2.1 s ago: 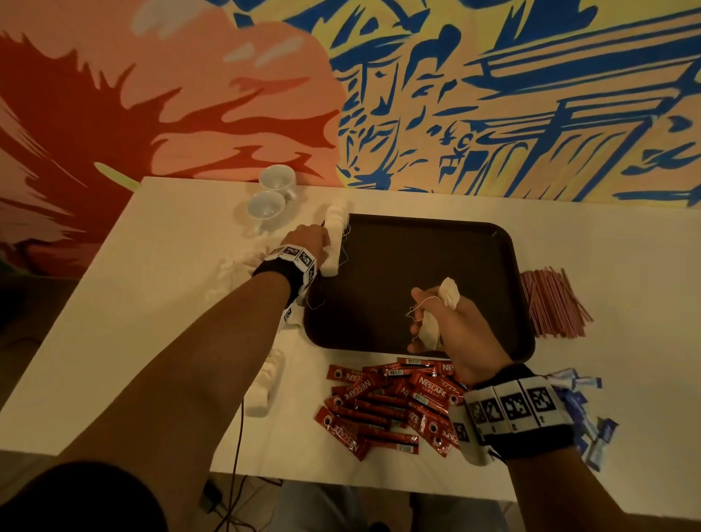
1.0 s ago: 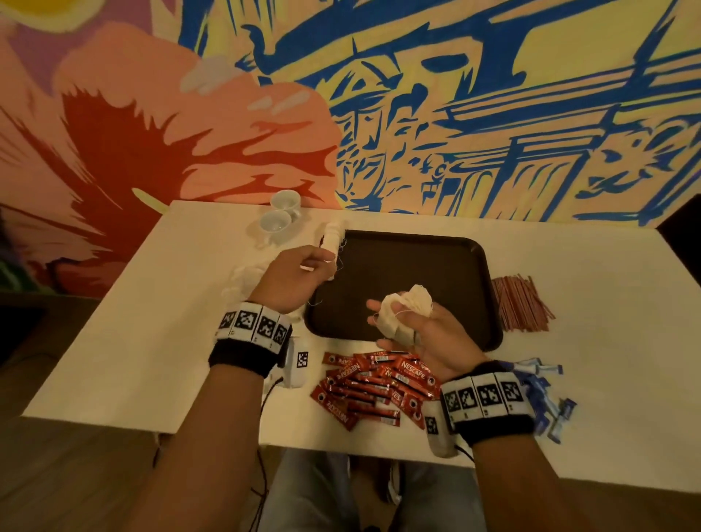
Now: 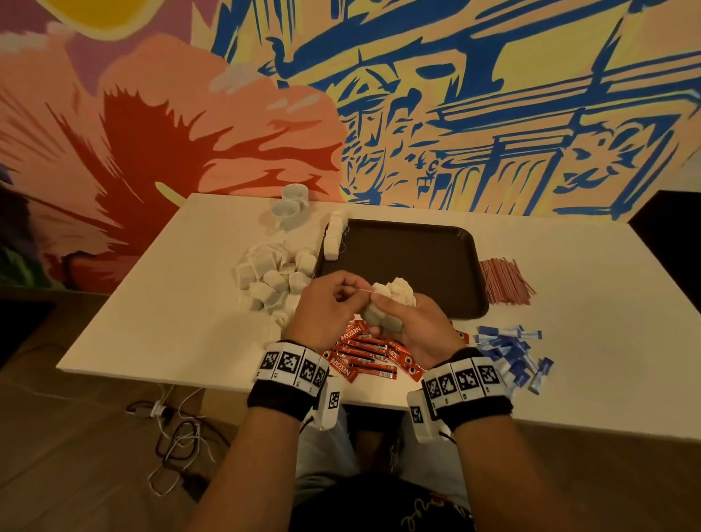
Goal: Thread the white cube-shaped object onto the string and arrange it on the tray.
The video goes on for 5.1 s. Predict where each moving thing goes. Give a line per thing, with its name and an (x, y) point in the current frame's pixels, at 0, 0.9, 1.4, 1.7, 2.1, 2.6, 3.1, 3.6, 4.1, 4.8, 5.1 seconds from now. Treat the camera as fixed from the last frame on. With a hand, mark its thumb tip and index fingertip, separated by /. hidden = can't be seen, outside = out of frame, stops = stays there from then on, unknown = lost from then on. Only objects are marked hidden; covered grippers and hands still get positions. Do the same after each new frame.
bunch of white tea bags: (390, 302) (407, 308) (401, 303) (409, 297) (449, 291) (390, 287) (392, 278) (402, 258) (394, 258) stops
white tea bag: hidden (381, 315) (374, 314) (373, 316) (356, 306) (357, 283) (338, 256) (323, 224) (330, 255) stops
left hand: (366, 294)/(370, 289) (352, 297)/(356, 275) (367, 321)/(371, 323) (366, 322)/(369, 327) (349, 312)/(348, 318) (354, 294)/(355, 289) (340, 254)/(341, 253) (326, 225)/(321, 228) (329, 247)/(332, 245) (332, 260)/(331, 252) (329, 257)/(330, 249)
right hand: (373, 295)/(368, 298) (380, 307)/(380, 306) (376, 289)/(373, 298) (389, 277)/(384, 291) (440, 266)/(427, 271) (357, 297)/(356, 296) (371, 278)/(365, 274) (393, 248)/(381, 253) (384, 247)/(375, 252) (384, 249)/(375, 254) (382, 253)/(373, 255)

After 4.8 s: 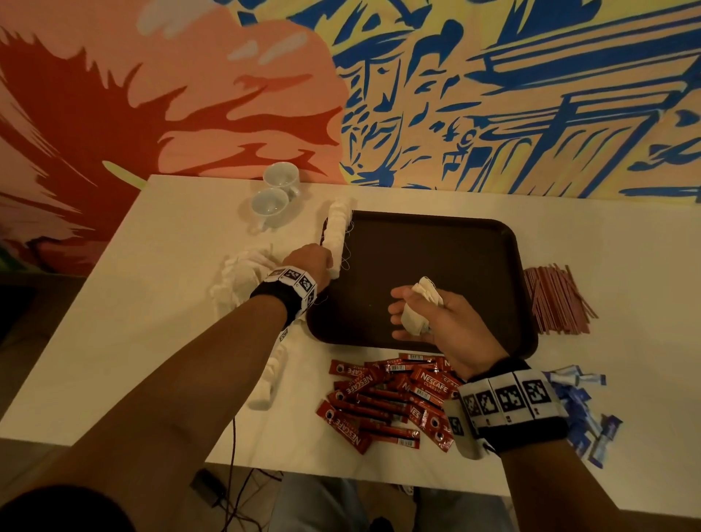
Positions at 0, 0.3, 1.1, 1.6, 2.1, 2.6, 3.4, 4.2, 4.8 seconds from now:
bunch of white tea bags: (419, 305) (418, 306) (422, 364) (451, 401) (436, 406) (441, 387) (445, 296) (425, 289) (426, 293)
white tea bag: hidden hidden (384, 366) (375, 392) (381, 418) (386, 423) (317, 254) (330, 279) (330, 279)
left hand: (333, 275)/(330, 262) (329, 273)/(329, 259) (344, 354)/(348, 337) (371, 400)/(372, 393) (379, 425)/(379, 418) (395, 442)/(365, 451) (316, 256)/(310, 261) (324, 260)/(327, 248) (333, 279)/(330, 267)
right hand: (406, 291)/(392, 294) (403, 298)/(389, 295) (385, 368)/(378, 355) (439, 368)/(411, 375) (387, 406)/(381, 406) (397, 393)/(389, 386) (433, 280)/(412, 286) (415, 277)/(397, 283) (411, 280)/(397, 285)

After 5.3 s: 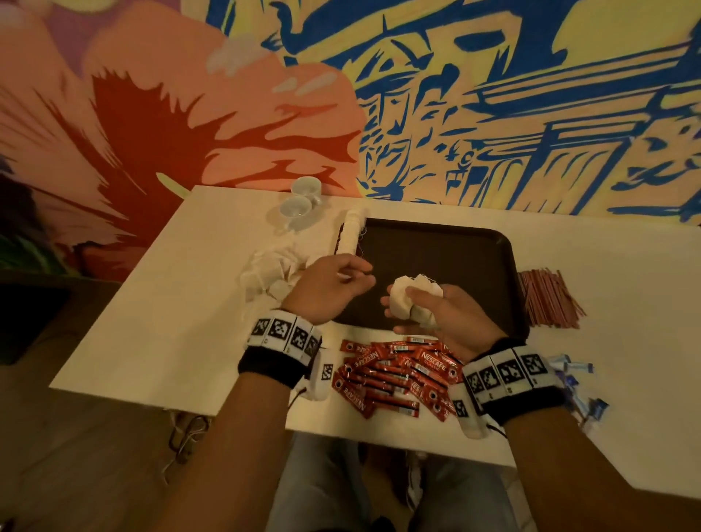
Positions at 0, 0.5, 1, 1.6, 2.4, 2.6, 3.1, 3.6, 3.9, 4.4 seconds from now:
bunch of white tea bags: (416, 298) (425, 338) (426, 332) (433, 332) (429, 303) (429, 298) (424, 294) (427, 293) (430, 294) (442, 330)
white tea bag: (401, 296) (393, 336) (390, 342) (377, 335) (341, 266) (341, 279) stops
white tea bag: hidden hidden hidden hidden hidden hidden hidden hidden (418, 292) (403, 330)
left hand: (374, 279)/(372, 270) (392, 345)/(394, 336) (392, 350)/(380, 362) (386, 345)/(385, 340) (340, 265)/(340, 264) (342, 276)/(342, 274) (345, 254)/(347, 256) (346, 262)/(350, 256) (359, 245)/(362, 240) (400, 338)/(399, 325)
right hand: (407, 289)/(392, 292) (397, 329)/(389, 325) (392, 326)/(386, 326) (408, 311)/(397, 318) (416, 309)/(399, 301) (415, 305)/(401, 294) (409, 300)/(400, 290) (416, 296)/(401, 289) (415, 291)/(401, 282) (407, 322)/(403, 319)

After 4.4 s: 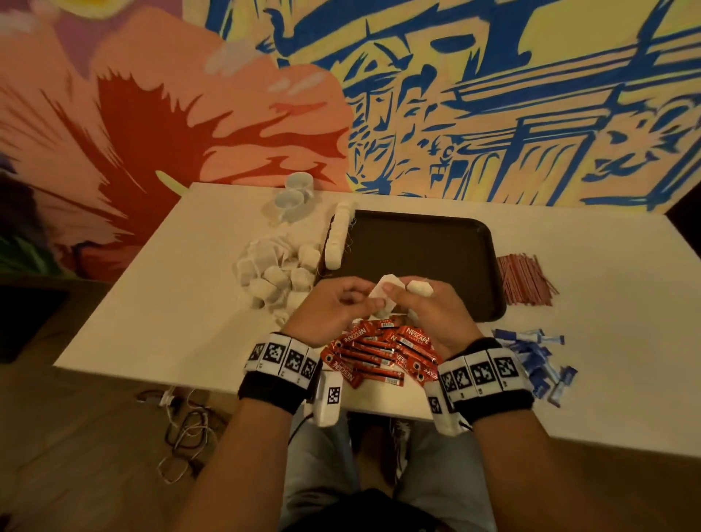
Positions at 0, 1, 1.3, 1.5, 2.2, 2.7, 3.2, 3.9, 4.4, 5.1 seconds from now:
bunch of white tea bags: (418, 292) (429, 299) (417, 289) (408, 280) (389, 265) (381, 262) (380, 263) (372, 271) (369, 300) (363, 302)
white tea bag: (384, 294) (340, 300) (306, 230) (307, 209) (332, 263) (333, 267) (333, 267) hidden hidden hidden
left hand: (381, 300)/(381, 291) (348, 305)/(348, 305) (316, 235)/(311, 242) (316, 213)/(305, 220) (330, 256)/(335, 255) (326, 251)/(333, 251) (337, 256)/(335, 246) (363, 244)/(363, 246) (373, 291)/(374, 290) (363, 302)/(365, 296)
right hand: (387, 285)/(384, 284) (409, 274)/(405, 276) (411, 278)/(388, 282) (400, 270)/(382, 265) (392, 272)/(386, 256) (381, 274)/(381, 259) (379, 274)/(379, 260) (377, 284)/(380, 268) (383, 296)/(372, 289) (364, 308)/(361, 308)

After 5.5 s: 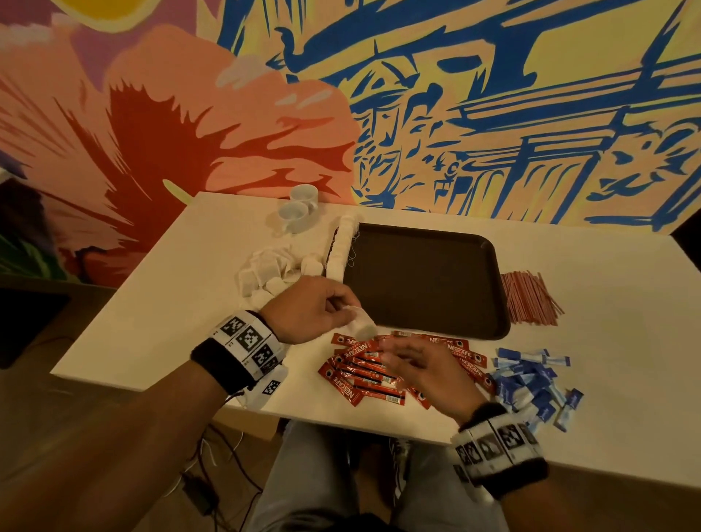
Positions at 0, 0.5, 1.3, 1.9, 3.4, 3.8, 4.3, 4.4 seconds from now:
bunch of white tea bags: (360, 325) hidden hidden (333, 284) (333, 284) (333, 284) hidden hidden
bunch of white tea bags: (276, 344) (276, 344) (276, 344) (276, 344) hidden (328, 334) (392, 325) (391, 311)

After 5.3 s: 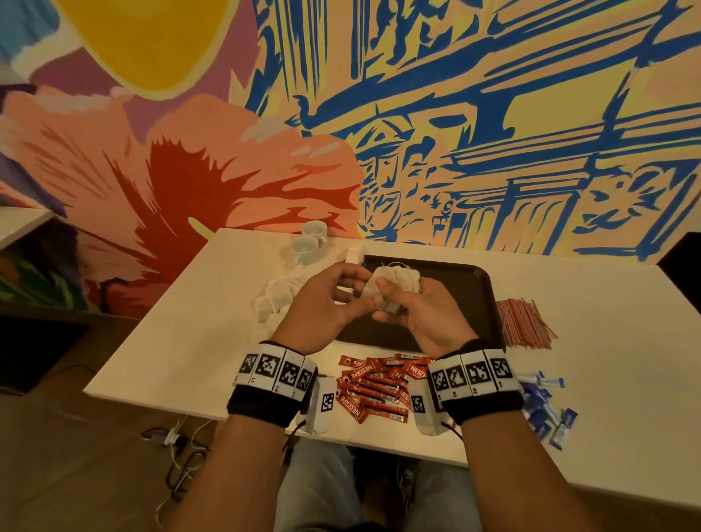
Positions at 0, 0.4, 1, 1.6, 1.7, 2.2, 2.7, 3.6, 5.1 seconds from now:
bunch of white tea bags: (394, 286) (417, 313) (402, 330) (403, 320) (412, 320) (410, 322) (407, 319) (402, 312) (397, 335)
white tea bag: (375, 289) (374, 326) (370, 320) (363, 334) (347, 323) (335, 301) (341, 316) stops
left hand: (376, 298)/(370, 275) (374, 332)/(375, 330) (369, 327)/(371, 331) (370, 342)/(368, 347) (355, 326)/(352, 332) (334, 300)/(335, 303) (339, 309)/(343, 304) (339, 284)/(341, 280) (375, 353)/(381, 352)
right hand: (381, 278)/(373, 276) (406, 286)/(393, 304) (378, 316)/(373, 323) (381, 314)/(377, 317) (394, 317)/(388, 311) (400, 319)/(394, 307) (398, 316)/(390, 308) (399, 304)/(383, 302) (370, 330)/(369, 332)

